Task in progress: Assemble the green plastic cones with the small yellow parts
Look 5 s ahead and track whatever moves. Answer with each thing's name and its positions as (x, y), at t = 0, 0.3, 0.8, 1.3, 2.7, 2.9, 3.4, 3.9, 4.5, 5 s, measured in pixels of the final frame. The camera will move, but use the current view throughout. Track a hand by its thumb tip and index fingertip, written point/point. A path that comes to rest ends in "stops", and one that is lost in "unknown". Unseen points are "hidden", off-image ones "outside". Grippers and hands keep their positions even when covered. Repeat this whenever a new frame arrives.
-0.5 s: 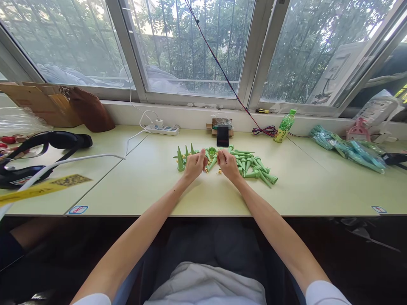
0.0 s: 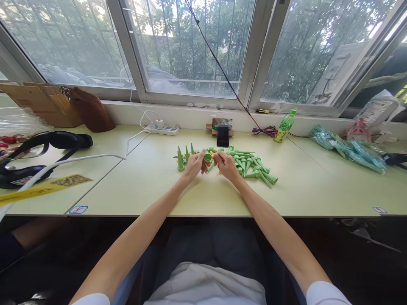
green plastic cone with small yellow part: (207, 158) (208, 159) (211, 153) (212, 156) (214, 162) (214, 163) (213, 162) (212, 157) (210, 155) (213, 158)
left hand: (207, 148)/(208, 166) (210, 151)/(209, 164) (215, 160)/(210, 165) (216, 163)/(213, 161) (214, 158)/(209, 156) (214, 160)/(209, 155) (214, 163)/(212, 154) (209, 151)/(208, 154) (210, 149)/(211, 164) (211, 154)/(213, 159)

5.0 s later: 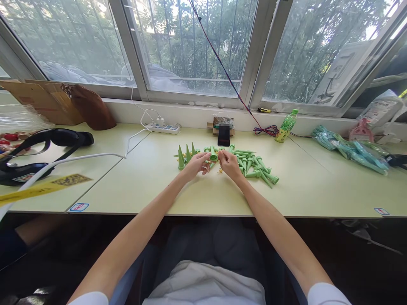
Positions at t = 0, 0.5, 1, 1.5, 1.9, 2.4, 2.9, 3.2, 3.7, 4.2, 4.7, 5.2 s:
left hand: (212, 153)/(214, 158) (213, 158)/(214, 151) (218, 161)/(218, 155) (210, 147)/(206, 152) (214, 152)/(208, 157) (217, 160)/(210, 152) (218, 159)/(211, 150) (208, 147)/(209, 161) (212, 150)/(214, 160) (217, 159)/(214, 158) (219, 157)/(215, 162) (218, 158)/(215, 156)

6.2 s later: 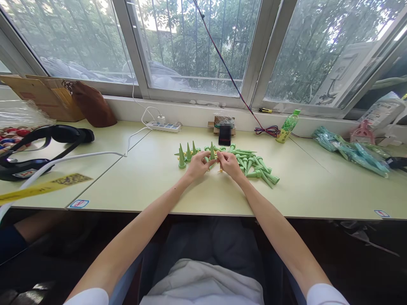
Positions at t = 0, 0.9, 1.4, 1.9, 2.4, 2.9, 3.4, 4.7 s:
left hand: (218, 160)/(213, 160) (213, 151)/(211, 158) (217, 155)/(213, 161) (219, 162)/(214, 157) (219, 160)/(215, 153) (212, 147)/(216, 163) (217, 155)/(214, 163) (218, 156)/(213, 163)

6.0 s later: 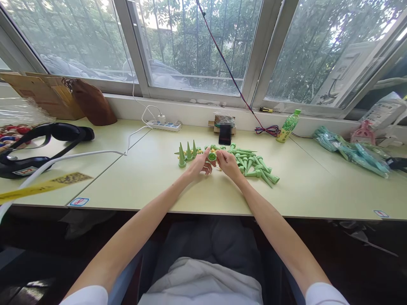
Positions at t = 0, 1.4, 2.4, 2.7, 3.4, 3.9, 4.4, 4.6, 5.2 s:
left hand: (212, 148)/(214, 161) (215, 150)/(211, 163) (220, 163)/(217, 159) (219, 159)/(215, 153) (217, 153)/(213, 157) (217, 158)/(213, 156) (218, 161)/(216, 154) (217, 159)/(214, 154) (218, 154)/(213, 163)

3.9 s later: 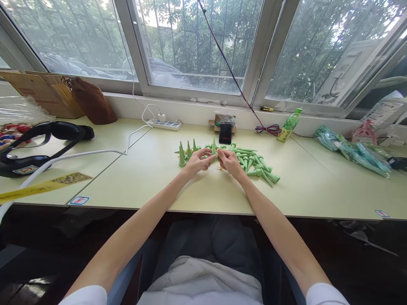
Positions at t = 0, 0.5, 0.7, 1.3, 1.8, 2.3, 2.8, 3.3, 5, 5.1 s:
green plastic cone with small yellow part: (214, 151) (216, 153) (216, 152) (215, 157) (216, 159) (217, 158) (218, 156) stops

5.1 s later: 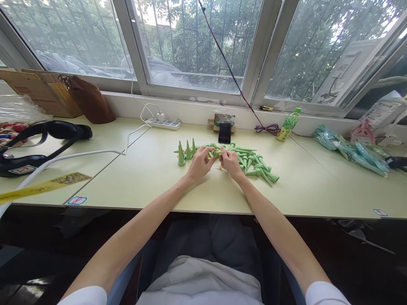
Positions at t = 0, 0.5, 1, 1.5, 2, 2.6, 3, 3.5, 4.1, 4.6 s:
green plastic cone with small yellow part: (216, 154) (217, 157) (217, 158) (219, 159) (216, 156) (216, 153) (218, 157) (216, 153) (214, 152) (209, 161)
left hand: (216, 156)/(216, 153) (220, 155)/(215, 164) (219, 163)/(215, 161) (216, 161)/(220, 158) (214, 151)/(214, 158) (221, 161)/(218, 159) (217, 161)/(222, 156) (217, 156)/(219, 155) (216, 154)/(214, 160) (214, 155)/(210, 163)
right hand: (220, 145)/(223, 161) (220, 146)/(223, 161) (218, 147)/(226, 161) (216, 149)/(226, 162) (219, 146)/(224, 161) (217, 147)/(225, 162) (217, 151)/(226, 162) (219, 146)/(226, 159) (216, 151)/(223, 161) (212, 156)/(218, 166)

